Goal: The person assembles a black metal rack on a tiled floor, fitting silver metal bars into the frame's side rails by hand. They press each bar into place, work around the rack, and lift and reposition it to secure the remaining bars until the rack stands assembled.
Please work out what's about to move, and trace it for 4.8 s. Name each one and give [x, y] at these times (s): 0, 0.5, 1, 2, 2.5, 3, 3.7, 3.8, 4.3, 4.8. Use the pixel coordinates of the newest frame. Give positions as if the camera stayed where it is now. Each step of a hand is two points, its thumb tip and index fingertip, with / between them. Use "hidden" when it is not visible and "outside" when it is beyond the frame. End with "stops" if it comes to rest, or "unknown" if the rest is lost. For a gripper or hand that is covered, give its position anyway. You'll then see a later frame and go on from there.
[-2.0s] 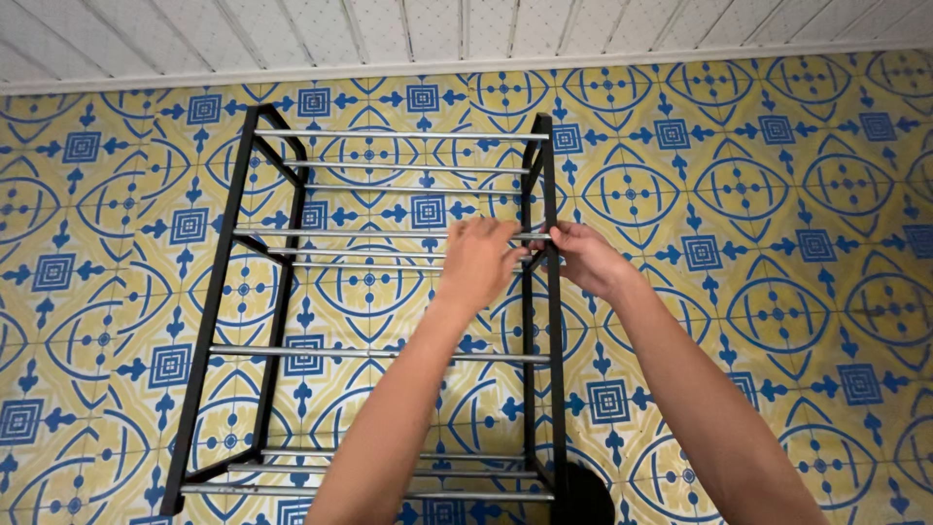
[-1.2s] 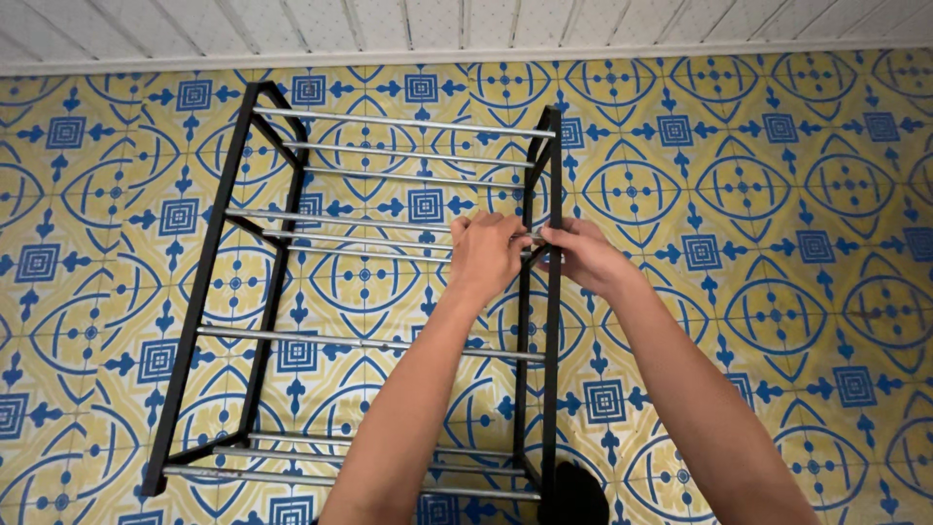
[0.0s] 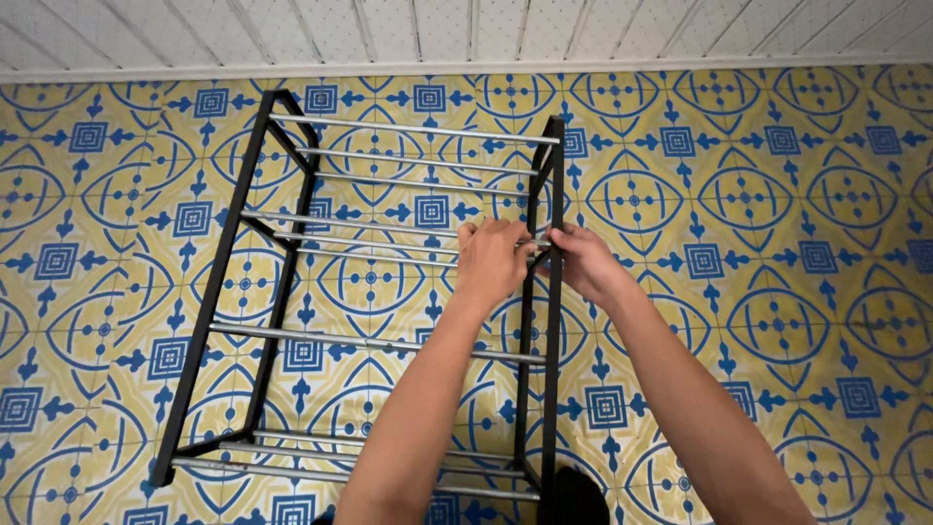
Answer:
black metal rack with silver bars: [386, 295] [385, 291] [402, 293] [395, 295] [400, 291] [401, 292] [398, 294] [400, 301] [401, 311] [399, 311]
left hand: [530, 244]/[526, 241] [454, 238]/[444, 219] [419, 237]/[413, 227] [419, 230]/[419, 234] [438, 231]/[427, 217] [437, 229]/[429, 234] [438, 238]/[428, 237] [434, 246]/[428, 238] [430, 250]/[423, 247] [432, 247]/[423, 249]
right hand: [556, 228]/[546, 232] [540, 265]/[561, 228] [552, 241]/[560, 201] [546, 254]/[559, 224] [542, 226]/[560, 195] [548, 231]/[559, 202] [549, 237]/[562, 207] [544, 236]/[561, 208] [543, 246]/[554, 222] [545, 249]/[552, 228]

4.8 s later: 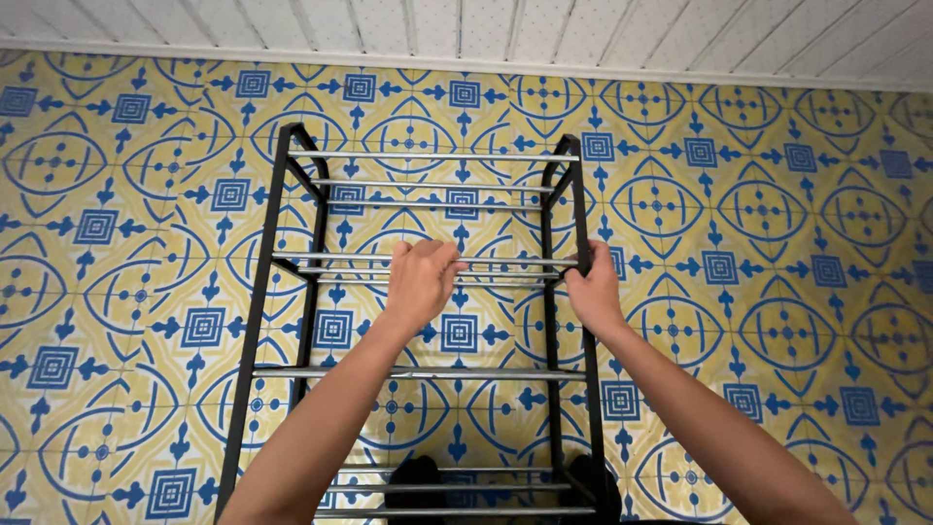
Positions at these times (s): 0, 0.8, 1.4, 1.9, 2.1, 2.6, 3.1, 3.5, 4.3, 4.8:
left hand: [464, 263]/[455, 265] [462, 263]/[450, 260] [463, 264]/[448, 264] [468, 260]/[453, 257] [468, 265]/[451, 262] [469, 263]/[456, 260] [468, 226]/[470, 178] [472, 208]/[489, 178] [491, 196]/[496, 166] [495, 193]/[515, 177]
right hand: [573, 268]/[581, 246] [554, 272]/[584, 225] [557, 276]/[583, 221] [574, 271]/[587, 220] [572, 272]/[586, 221] [566, 278]/[582, 216] [589, 185]/[582, 172] [586, 179]/[568, 191] [581, 174]/[576, 189] [579, 179]/[575, 188]

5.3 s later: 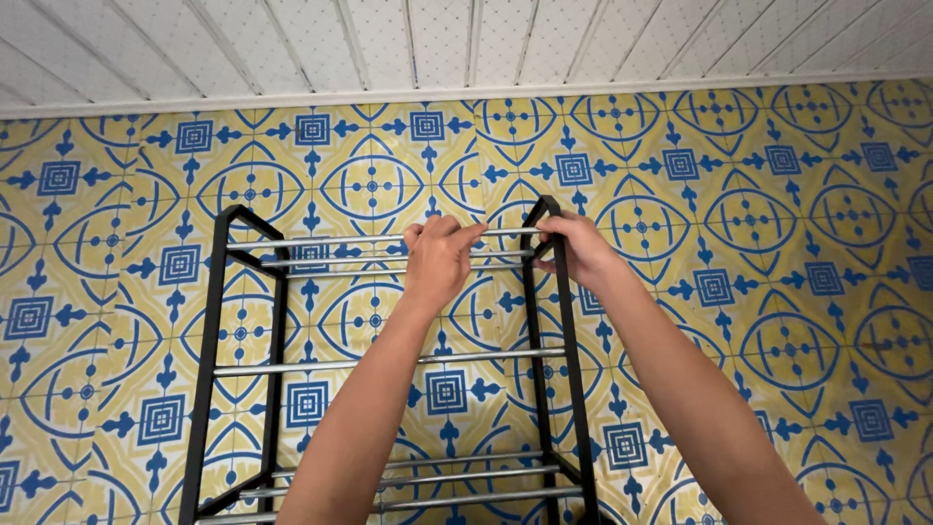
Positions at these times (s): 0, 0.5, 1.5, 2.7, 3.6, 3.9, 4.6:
left hand: [471, 241]/[485, 230] [488, 241]/[485, 226] [479, 239]/[500, 223] [487, 235]/[502, 224] [421, 240]/[414, 232] [427, 239]/[411, 242] [433, 241]/[415, 236]
right hand: [541, 221]/[543, 223] [541, 250]/[560, 210] [556, 234]/[568, 199] [551, 234]/[558, 195] [547, 238]/[557, 221] stops

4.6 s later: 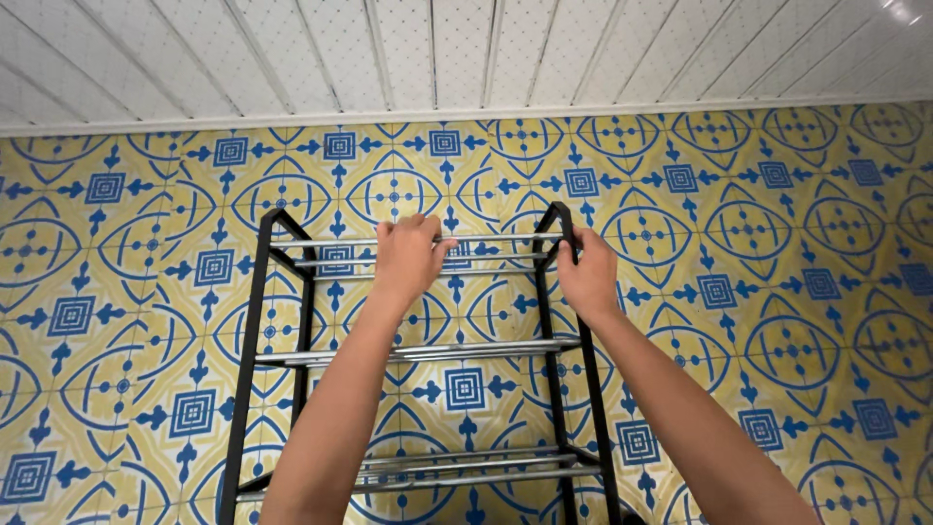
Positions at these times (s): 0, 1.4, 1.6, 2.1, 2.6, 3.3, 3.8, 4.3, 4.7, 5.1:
left hand: [453, 243]/[437, 239] [457, 238]/[445, 237] [455, 235]/[444, 238] [459, 242]/[443, 240] [457, 242]/[447, 240] [459, 240]/[443, 245] [465, 247]/[456, 242] [453, 272]/[445, 253] [451, 263]/[438, 263] [454, 260]/[436, 265]
right hand: [563, 242]/[569, 232] [562, 239]/[565, 227] [561, 239]/[564, 228] [564, 241]/[567, 231] [560, 242]/[567, 234] [564, 245]/[569, 238] [567, 242]/[568, 246] [567, 238]/[561, 253] stops

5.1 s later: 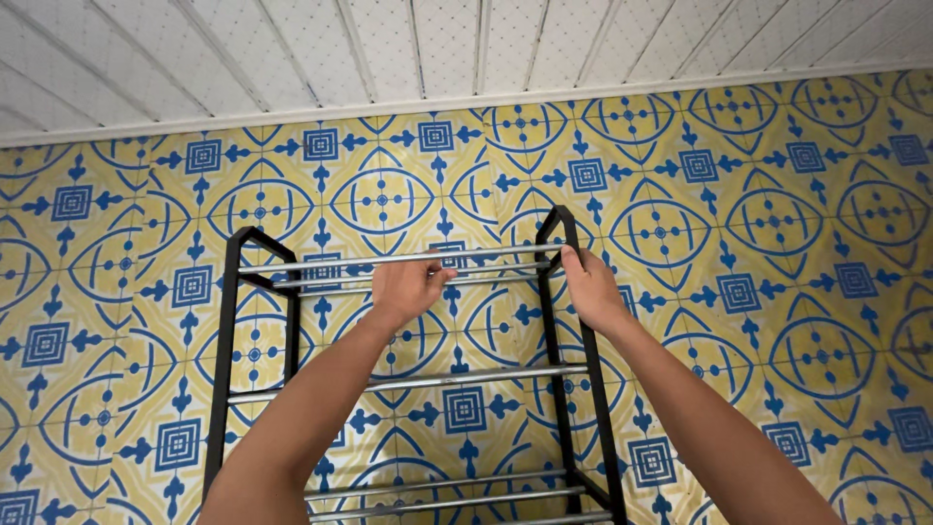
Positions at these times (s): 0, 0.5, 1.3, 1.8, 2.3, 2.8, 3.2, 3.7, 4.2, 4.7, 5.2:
black metal rack with silver bars: [410, 379] [412, 380] [415, 389] [417, 381] [435, 383] [425, 363] [421, 352] [425, 351] stops
left hand: [456, 272]/[437, 277] [457, 271]/[443, 270] [459, 273]/[442, 272] [457, 284]/[449, 265] [449, 339]/[440, 325] [440, 300]/[434, 297] [437, 288]/[430, 290] [440, 283]/[432, 283] [445, 280]/[430, 278] [447, 275]/[429, 282] [448, 279]/[444, 274]
right hand: [567, 247]/[567, 263] [569, 243]/[563, 260] [569, 248]/[565, 260] [562, 235]/[575, 239] [582, 274]/[568, 300] [575, 239]/[562, 264] [570, 228]/[558, 251] [567, 229]/[563, 244] [574, 254]/[568, 258] stops

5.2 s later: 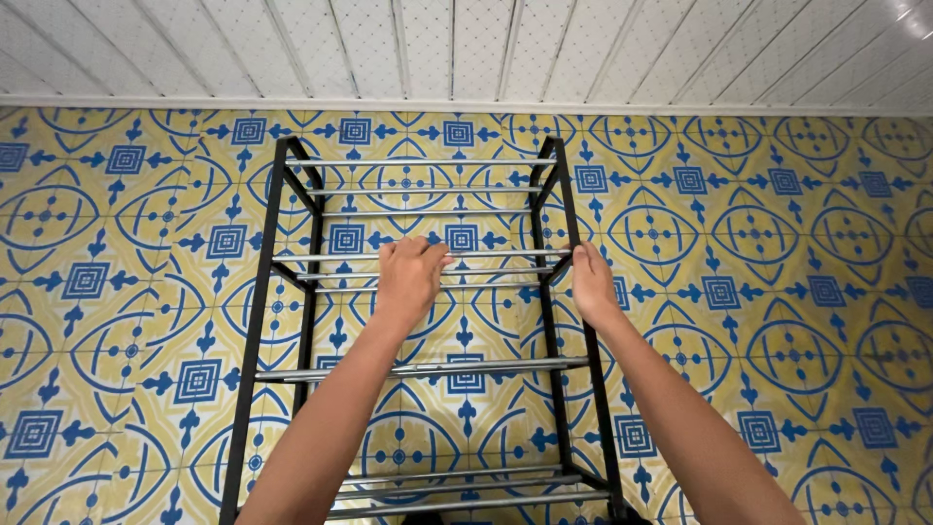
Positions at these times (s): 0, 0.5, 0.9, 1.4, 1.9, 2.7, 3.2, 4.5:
black metal rack with silver bars: [423, 321] [422, 323] [422, 326] [418, 323] [418, 313] [419, 317] [426, 316] [419, 232]
left hand: [450, 258]/[447, 253] [449, 254]/[447, 261] [463, 288]/[472, 280] [453, 279]/[445, 275] [457, 272]/[448, 278] [458, 274]/[450, 264] [461, 357]/[447, 335] [448, 268]/[438, 268]
right hand: [580, 247]/[567, 250] [579, 246]/[572, 249] [580, 248]/[569, 254] [582, 248]/[575, 246] [584, 248]/[569, 256] [578, 244]/[567, 252] [571, 289]/[578, 283] [569, 237]/[559, 243]

